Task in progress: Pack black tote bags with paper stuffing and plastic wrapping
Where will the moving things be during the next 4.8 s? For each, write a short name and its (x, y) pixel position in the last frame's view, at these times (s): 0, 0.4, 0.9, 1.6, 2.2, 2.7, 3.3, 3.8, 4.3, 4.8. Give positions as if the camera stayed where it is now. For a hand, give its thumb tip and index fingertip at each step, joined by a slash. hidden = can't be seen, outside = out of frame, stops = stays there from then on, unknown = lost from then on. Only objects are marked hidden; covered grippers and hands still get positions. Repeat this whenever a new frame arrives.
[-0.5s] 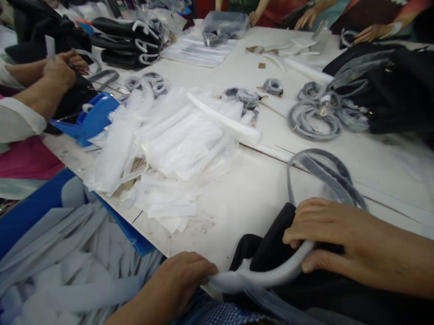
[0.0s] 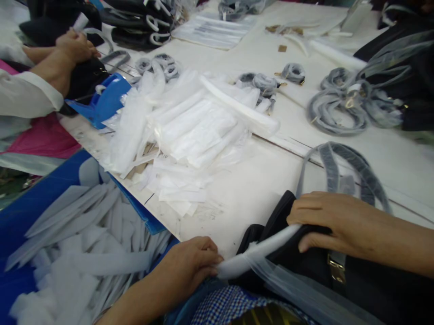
black tote bag: (332, 284) (329, 286) (331, 290) (339, 300) (333, 287) (315, 242) (324, 248) (332, 252) (332, 247) (316, 239)
white foam edge strip: (258, 253) (272, 258) (267, 239) hidden hidden hidden hidden hidden hidden hidden
left hand: (216, 270)/(224, 273) (227, 255)/(245, 263) (234, 250)/(244, 256) (272, 236)/(282, 214) (273, 223)/(275, 197) (316, 158)/(311, 150) (362, 139)/(342, 137) (348, 127)/(338, 133) (336, 137)/(341, 133) (314, 142)/(325, 136)
right hand: (295, 245)/(289, 228) (305, 255)/(289, 235) (286, 235)/(270, 206) (358, 314)/(373, 280) (424, 323)/(431, 288) (368, 178)/(369, 173) (403, 166)/(390, 161) (431, 166)/(405, 155) outside/(419, 164) (387, 177)/(374, 170)

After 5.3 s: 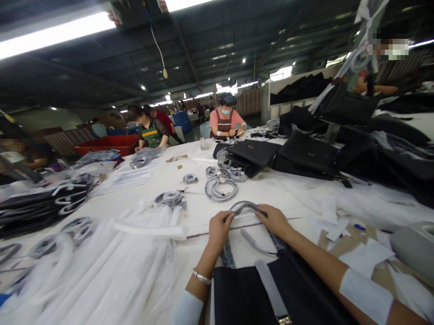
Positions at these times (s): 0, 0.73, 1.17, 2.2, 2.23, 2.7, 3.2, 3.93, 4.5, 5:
black tote bag: (275, 296) (271, 303) (268, 307) (258, 274) (259, 273) (239, 259) (251, 276) (286, 324) outside outside
coiled plastic-wrapped strap: (173, 199) (173, 199) (173, 199) (173, 199) (173, 199) (173, 199) (180, 197) (250, 217) (248, 231) (250, 239)
right hand: (256, 212)/(254, 209) (262, 209)/(259, 205) (263, 210)/(259, 205) (263, 213)/(256, 208) (262, 213)/(255, 209) (177, 202)/(175, 199) (184, 201)/(182, 198) (272, 240)/(255, 233) (260, 231)/(247, 232) (263, 257)/(247, 255)

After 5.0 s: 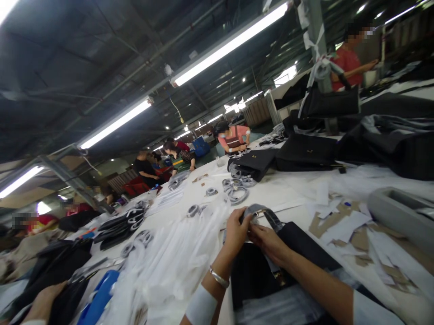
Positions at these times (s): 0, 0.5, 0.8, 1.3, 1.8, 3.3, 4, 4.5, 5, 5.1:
black tote bag: (285, 280) (282, 269) (287, 265) (280, 274) (291, 287) (282, 274) (277, 274) (269, 245) (278, 247) (283, 262)
coiled plastic-wrapped strap: (250, 220) (254, 218) (258, 221) (253, 222) (248, 225) (245, 229) (246, 227) (252, 225) (253, 229) (253, 229)
white and brown paper strip: hidden hidden hidden hidden hidden (300, 184) (244, 229) (240, 224) (244, 230) (246, 229)
left hand: (249, 216)/(249, 208) (252, 221)/(251, 212) (253, 228)/(254, 216) (249, 228)/(245, 213) (247, 229)/(245, 219) (240, 229)/(242, 224) (241, 228)/(243, 223) (248, 234)/(247, 230) (250, 237)/(250, 229) (250, 237)/(249, 229)
right hand: (248, 222)/(244, 227) (255, 220)/(247, 221) (254, 223)/(250, 224) (253, 225)/(247, 223) (250, 228)/(248, 235) (307, 190)/(307, 194) (243, 231)/(244, 234) unknown

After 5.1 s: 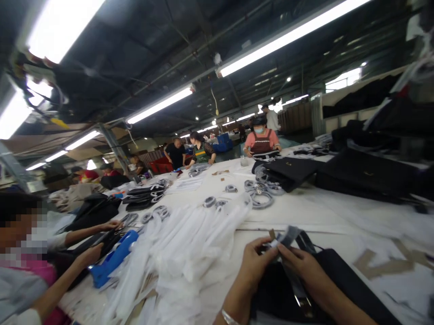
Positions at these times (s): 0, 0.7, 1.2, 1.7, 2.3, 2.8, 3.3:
black tote bag: (319, 293) (320, 313) (319, 310) (320, 296) (315, 267) outside outside
left hand: (280, 250)/(276, 240) (276, 246)/(274, 236) (279, 248)/(277, 240) (271, 239)/(276, 246) (272, 245)/(274, 247) (273, 252)/(280, 247) (277, 253)/(283, 245)
right hand: (277, 246)/(272, 250) (279, 248)/(270, 241) (279, 245)/(274, 243) (278, 247)/(274, 247) (278, 251)/(273, 247) (279, 247)/(276, 247) (282, 249)/(280, 249)

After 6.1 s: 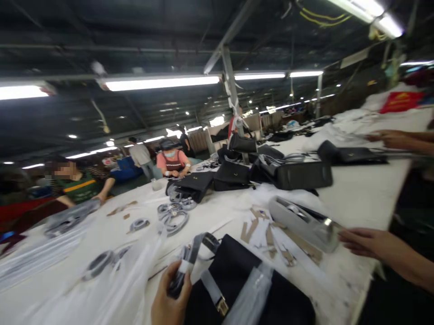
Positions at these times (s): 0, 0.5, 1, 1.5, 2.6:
black tote bag: (248, 289) (243, 318) (229, 324) (230, 302) (229, 298)
piece of clear tape: hidden (285, 246) (184, 270) (185, 272) hidden

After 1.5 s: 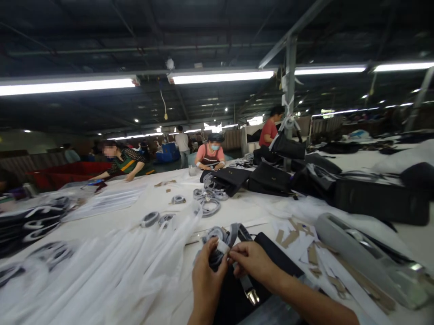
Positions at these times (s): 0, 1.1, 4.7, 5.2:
black tote bag: (264, 293) (265, 290) hidden (253, 321)
coiled plastic-wrapped strap: (218, 246) (221, 249) (221, 232) (221, 232)
left hand: (223, 256)/(216, 239) (226, 254)/(220, 243) (116, 292)/(131, 265) (135, 306)/(138, 297)

